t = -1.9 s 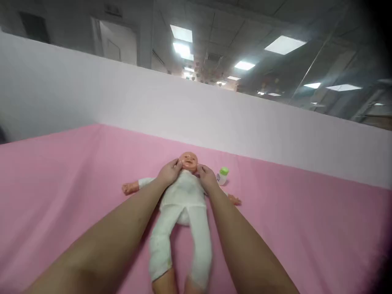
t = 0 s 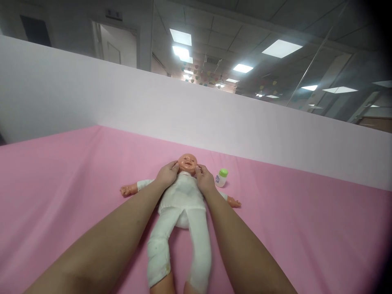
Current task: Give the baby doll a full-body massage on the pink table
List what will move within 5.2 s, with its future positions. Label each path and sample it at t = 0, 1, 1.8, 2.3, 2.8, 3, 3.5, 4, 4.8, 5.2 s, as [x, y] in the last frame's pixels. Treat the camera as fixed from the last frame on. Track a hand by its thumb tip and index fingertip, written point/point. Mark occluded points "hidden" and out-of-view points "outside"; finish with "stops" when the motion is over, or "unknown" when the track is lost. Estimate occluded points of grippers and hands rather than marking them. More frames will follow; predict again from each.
left hand: [178, 163]/[179, 162] [182, 164]/[180, 162] [181, 164]/[179, 162] [186, 169]/[179, 163] [180, 161]/[181, 166] [179, 160]/[181, 166] [180, 160]/[174, 156] [206, 153]/[207, 160] [190, 161]/[194, 165] [173, 166]/[181, 172]
right hand: [197, 166]/[196, 165] [196, 167]/[196, 165] [196, 167]/[195, 165] [189, 170]/[196, 167] [199, 167]/[195, 168] [198, 172]/[197, 167] [219, 176]/[221, 166] [217, 178]/[217, 165] [214, 178]/[215, 167] [175, 203]/[174, 174]

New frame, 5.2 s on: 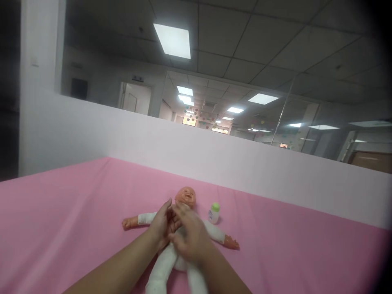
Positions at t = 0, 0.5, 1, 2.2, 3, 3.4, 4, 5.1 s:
left hand: [174, 199]/[181, 204] [156, 192]/[172, 194] [171, 196]/[187, 203] [158, 192]/[173, 196] [170, 197]/[188, 205] [157, 192]/[173, 196] [170, 197]/[187, 204] [173, 197]/[182, 204]
right hand: [173, 237]/[174, 206] outside/[152, 226] [159, 252]/[171, 211] [155, 261]/[163, 219] [157, 252]/[169, 211] [155, 259]/[160, 221] [154, 255]/[168, 212] [169, 240]/[170, 211]

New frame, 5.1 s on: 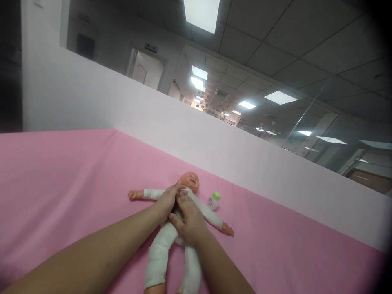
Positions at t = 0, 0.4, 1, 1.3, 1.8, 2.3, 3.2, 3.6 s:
left hand: [180, 178]/[186, 186] [185, 192]/[184, 199] [184, 197]/[185, 197] [182, 183]/[192, 194] [178, 178]/[190, 188] [180, 180]/[195, 193] [181, 190]/[181, 193] [182, 197]/[183, 193]
right hand: [171, 216]/[175, 190] [181, 219]/[174, 215] [174, 254]/[169, 229] [168, 261]/[171, 214] [169, 244]/[176, 205] [173, 251]/[168, 221] [167, 269]/[160, 239] [181, 224]/[180, 205]

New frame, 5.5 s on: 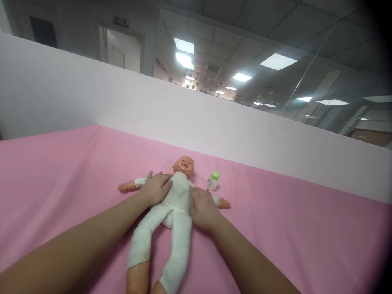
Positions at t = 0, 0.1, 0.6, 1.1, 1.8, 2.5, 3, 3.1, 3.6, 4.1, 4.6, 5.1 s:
left hand: [173, 181]/[174, 175] [168, 178]/[170, 176] [170, 187]/[173, 181] [172, 183]/[174, 181] [194, 227]/[205, 211] [170, 182]/[171, 185] [171, 183]/[168, 190] [171, 183]/[169, 190] [182, 196]/[188, 189] [188, 203]/[194, 190] [171, 183]/[168, 183] [172, 185]/[171, 182]

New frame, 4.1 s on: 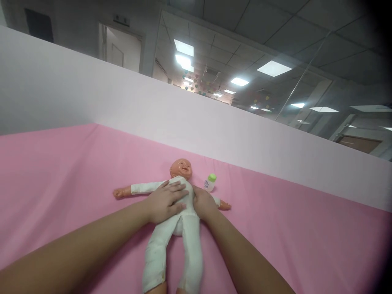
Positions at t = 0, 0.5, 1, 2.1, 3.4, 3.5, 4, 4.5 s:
left hand: [185, 205]/[191, 192] [168, 184]/[165, 184] [169, 186]/[168, 183] [120, 191]/[115, 188] [134, 179]/[133, 178] [132, 180]/[132, 179] [133, 178]/[130, 177] [132, 180]/[131, 175]
right hand: [193, 196]/[187, 186] [178, 211]/[175, 195] [181, 198]/[179, 185] [227, 216]/[228, 206] [227, 198]/[224, 199] [226, 201]/[225, 200] stops

